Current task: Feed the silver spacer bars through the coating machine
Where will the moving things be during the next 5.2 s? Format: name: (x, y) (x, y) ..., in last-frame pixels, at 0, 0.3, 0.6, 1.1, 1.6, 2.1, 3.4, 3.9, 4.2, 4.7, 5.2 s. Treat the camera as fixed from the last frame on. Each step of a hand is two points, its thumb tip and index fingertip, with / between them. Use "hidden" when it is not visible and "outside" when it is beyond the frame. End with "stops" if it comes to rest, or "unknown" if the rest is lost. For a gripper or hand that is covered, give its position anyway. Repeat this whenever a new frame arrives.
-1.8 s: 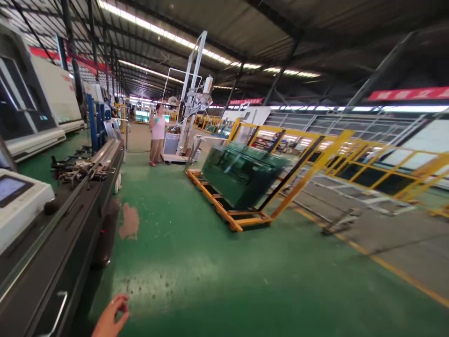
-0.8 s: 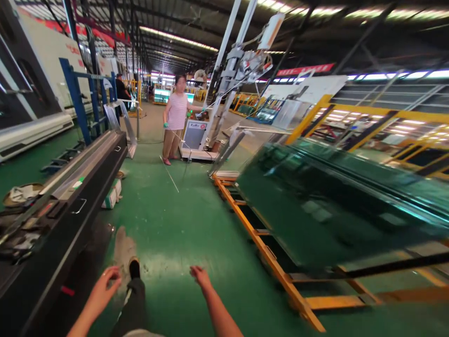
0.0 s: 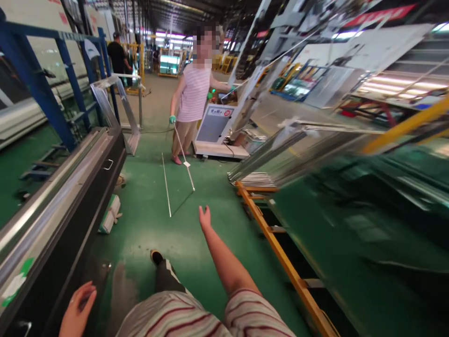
silver rectangular spacer bar frame: (180, 173) (183, 162) (164, 166) (140, 205) (123, 216) (114, 239) (96, 218) (78, 244) (65, 225) (72, 203) (83, 196)
small white paper label: (187, 164) (186, 160) (162, 156) (120, 223) (73, 296) (23, 275) (22, 270) stops
left hand: (95, 294)/(92, 286) (113, 255)/(108, 258) (120, 226)/(116, 229) (114, 239)/(115, 241) (67, 324)/(72, 322) outside outside unknown
right hand: (200, 206)/(205, 206) (187, 177)/(187, 179) (157, 180)/(158, 180) (120, 254)/(120, 251) (70, 289)/(76, 283) (6, 287)/(14, 279) (72, 269)/(59, 264) (16, 273)/(24, 267) (19, 241)/(23, 239) (58, 194)/(61, 188) (64, 190)/(68, 186)

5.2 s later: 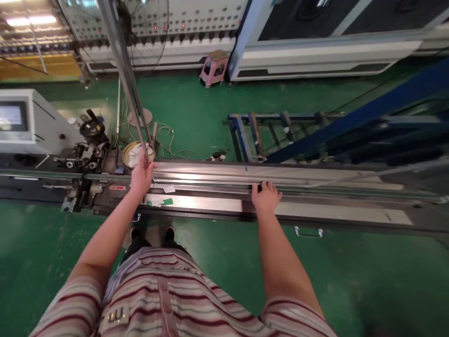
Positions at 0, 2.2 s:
left hand: (152, 164)/(144, 146) (20, 213)/(14, 210)

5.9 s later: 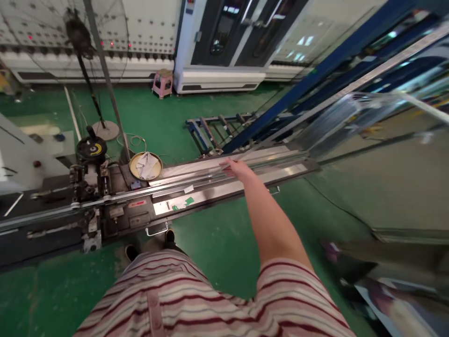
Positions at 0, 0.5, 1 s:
silver rectangular spacer bar frame: (189, 181) (130, 203) (69, 225)
right hand: (226, 160)/(222, 164) (178, 180)/(175, 185) (120, 198)/(119, 203)

